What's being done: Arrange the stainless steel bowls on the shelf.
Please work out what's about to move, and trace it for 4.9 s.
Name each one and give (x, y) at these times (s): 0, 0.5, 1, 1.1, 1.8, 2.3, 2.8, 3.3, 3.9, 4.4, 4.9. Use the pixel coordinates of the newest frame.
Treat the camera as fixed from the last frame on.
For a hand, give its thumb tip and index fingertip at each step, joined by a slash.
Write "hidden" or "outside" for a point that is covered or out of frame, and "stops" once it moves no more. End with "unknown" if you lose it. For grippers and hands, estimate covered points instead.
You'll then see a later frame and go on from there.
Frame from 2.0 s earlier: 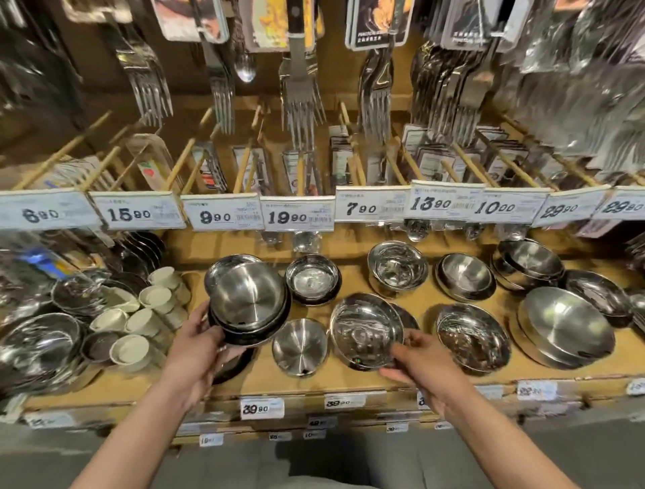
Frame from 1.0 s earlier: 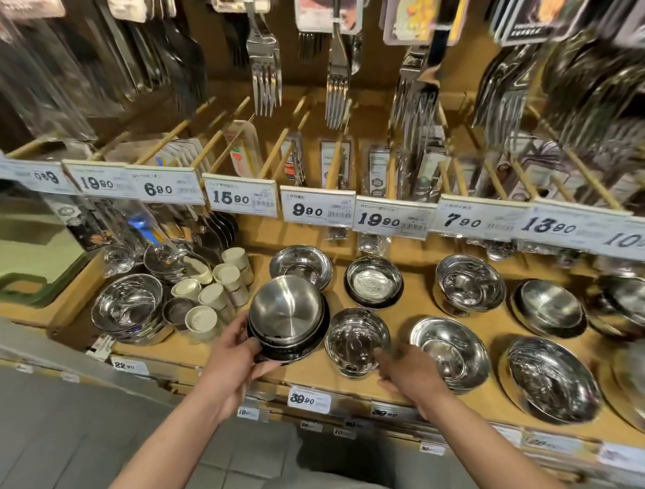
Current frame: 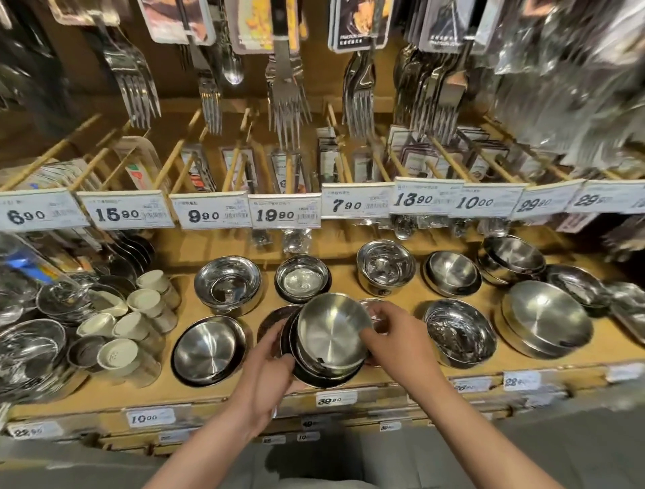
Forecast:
brushed steel bowl: (335, 330) (407, 304) (272, 328) (250, 328) (187, 344) (194, 341) stops
polished steel bowl: (310, 355) (308, 325) (154, 336) (144, 346) (111, 392) (150, 354) (205, 343) (206, 347) (247, 337) (257, 339) (230, 342)
wide-rimmed steel bowl: (317, 373) (315, 358) (139, 370) (127, 379) (70, 407) (121, 365) (183, 364) (181, 378) (224, 367) (239, 367) (208, 372)
polished steel bowl: (274, 325) (274, 325) (274, 325) (274, 325) (274, 325) (274, 325) (285, 336) (315, 314) (368, 316) (372, 323) (365, 320)
left hand: (298, 360)/(298, 318) (284, 352)/(282, 317) (135, 378)/(123, 348) (128, 390)/(119, 357) (92, 448)/(75, 408) (130, 401)/(116, 363) (182, 384)/(170, 347) (184, 388)/(173, 352) (225, 373)/(218, 339) (232, 374)/(226, 337) (209, 384)/(203, 348)
right hand: (362, 326)/(361, 321) (429, 327)/(427, 312) (300, 325)/(308, 319) (280, 325)/(288, 315) (227, 336)/(230, 326) (295, 301)/(297, 299) (316, 335)/(319, 332) (347, 317)/(348, 317) (399, 329)/(398, 331) (401, 328)/(408, 345) (308, 362)/(317, 365)

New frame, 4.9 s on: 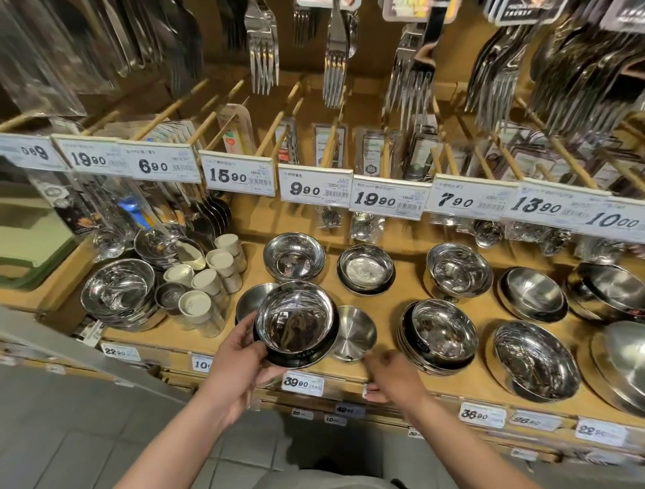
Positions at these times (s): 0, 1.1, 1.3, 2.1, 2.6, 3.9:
polished steel bowl: (295, 317) (354, 329) (356, 328) (358, 327) (305, 290) (265, 291)
wide-rimmed steel bowl: (299, 344) (355, 353) (357, 351) (358, 335) stops
small brushed steel bowl: (352, 333) (447, 320) (448, 328) (463, 339) (464, 336) (492, 347)
left hand: (270, 350)/(271, 316) (334, 346)/(330, 317) (336, 344)/(336, 318) (337, 335)/(331, 331) (281, 305)/(285, 306) (319, 288)/(326, 282)
right hand: (364, 352)/(370, 357) (462, 347)/(457, 336) (462, 353)/(459, 339) (471, 365)/(467, 351) (470, 363)/(464, 353) (500, 371)/(498, 368)

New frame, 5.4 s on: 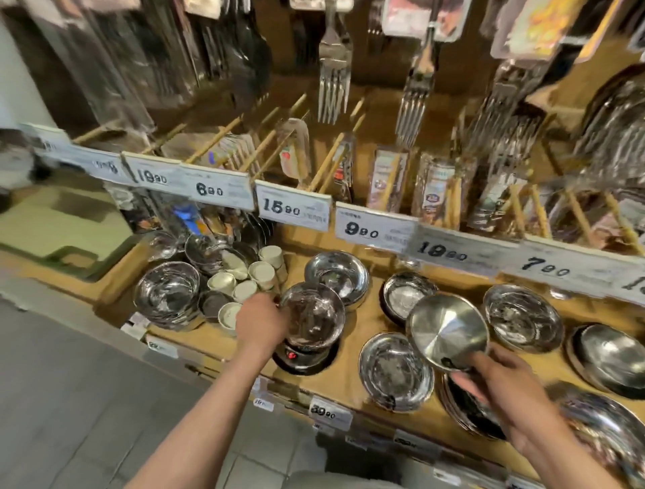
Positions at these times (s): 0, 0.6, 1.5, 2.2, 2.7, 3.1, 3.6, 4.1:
polished steel bowl: (310, 316) (334, 273) stops
polished steel bowl: (491, 390) (491, 390) (507, 391) (467, 350) (297, 324) (290, 315) (312, 302) (349, 317)
small brushed steel bowl: (447, 331) (462, 322) (592, 397) (572, 378) (442, 309) (411, 289) stops
left hand: (279, 307)/(280, 313) (312, 260)/(304, 266) (469, 370)/(457, 377) (416, 342)/(421, 331) (269, 335)/(260, 329) (263, 327)/(258, 318) (284, 311)/(282, 298) (321, 321)/(321, 307)
right hand: (463, 356)/(456, 344) (476, 347)/(469, 337) (604, 433)/(607, 423) (595, 410)/(587, 400) (461, 328)/(466, 332) (421, 305)/(424, 304) (398, 367)/(400, 384) (397, 398)/(396, 392)

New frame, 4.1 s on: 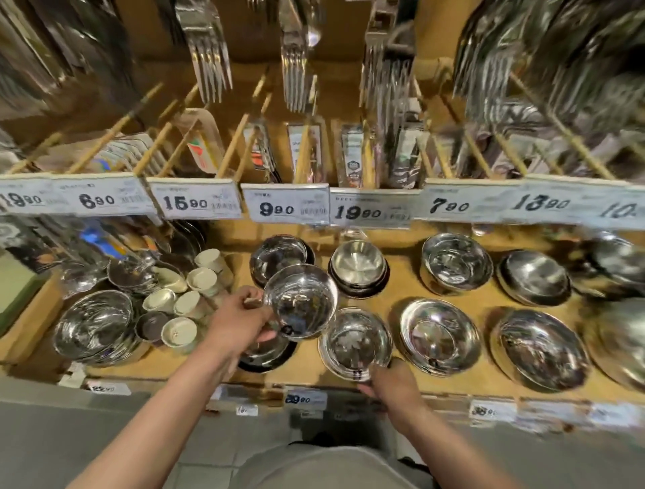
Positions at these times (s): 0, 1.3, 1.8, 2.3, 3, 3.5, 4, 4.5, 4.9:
wide-rimmed steel bowl: (355, 344) (441, 330) (438, 328) (444, 331) (444, 326) (439, 328) stops
polished steel bowl: (300, 300) (344, 334) stops
stack of wide-rimmed steel bowls: (439, 337) (439, 337) (439, 354) (446, 357) (447, 356) (440, 355) (438, 353) (444, 353) (445, 353)
left hand: (273, 312)/(270, 298) (401, 321)/(389, 316) (410, 328)/(400, 336) (407, 333)/(407, 338) (409, 335)/(412, 332) (410, 333)/(410, 333) (409, 330)/(399, 316) (407, 338)/(399, 324) (406, 336)/(396, 318)
right hand: (364, 364)/(363, 359) (462, 342)/(465, 347) (464, 338)/(479, 338) (467, 340)/(491, 352) (464, 332)/(487, 343) (463, 337)/(477, 338) (466, 336)/(476, 331) (465, 333)/(475, 322) (463, 333)/(473, 331)

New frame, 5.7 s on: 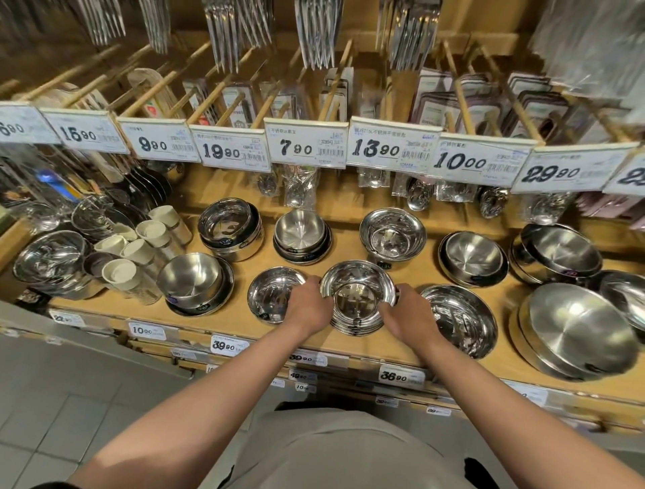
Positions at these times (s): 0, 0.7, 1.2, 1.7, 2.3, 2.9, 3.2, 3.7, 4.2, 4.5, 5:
deep polished steel bowl: (458, 322) (458, 322) (458, 322) (450, 323) (471, 303) (463, 319) stops
left hand: (326, 296)/(321, 282) (328, 294)/(329, 282) (325, 288)/(321, 275) (407, 325)/(413, 323) (460, 308)/(445, 285) (425, 308)/(430, 298) (424, 319)/(420, 302) (429, 321)/(413, 307) (512, 295)/(508, 292) (572, 300)/(577, 299) (554, 299)/(561, 292)
right hand: (382, 302)/(393, 295) (388, 306)/(391, 312) (426, 304)/(425, 295) (470, 343)/(476, 342) (497, 325)/(500, 329) (506, 340)/(503, 321) (486, 329)/(483, 318) (483, 330)/(481, 308) (631, 318)/(622, 303) outside outside

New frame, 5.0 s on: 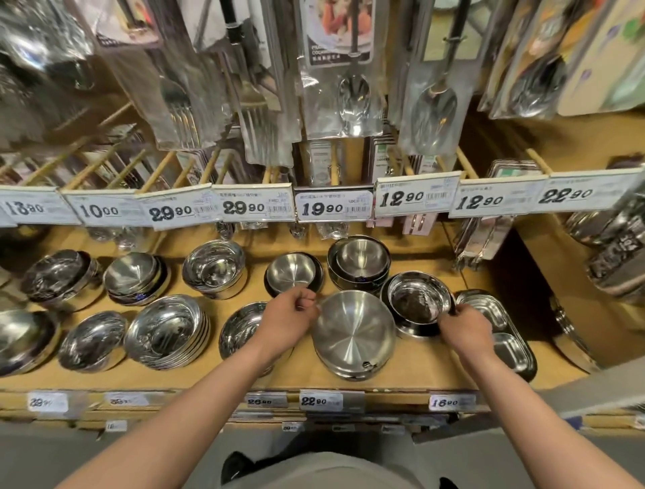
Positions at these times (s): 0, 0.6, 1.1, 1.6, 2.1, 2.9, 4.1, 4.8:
polished steel bowl: (94, 341) (94, 341) (94, 341) (94, 341) (94, 341) (91, 345) (81, 363) (85, 368)
polished steel bowl: (418, 299) (416, 297) (347, 294) (229, 321) (108, 332) (99, 313) (91, 338) (95, 340)
left hand: (317, 307)/(319, 301) (286, 312)/(290, 304) (304, 287)/(314, 293) (192, 333)/(204, 334) (56, 336)/(66, 342) (75, 354)/(66, 351) (56, 342)/(63, 332) (59, 338)/(66, 325)
right hand: (440, 312)/(443, 321) (434, 310)/(438, 313) (370, 298)/(370, 281) (245, 316)/(257, 297) (119, 330)/(145, 314) (103, 320)/(123, 306) (99, 350)/(114, 350) (95, 349)/(114, 331)

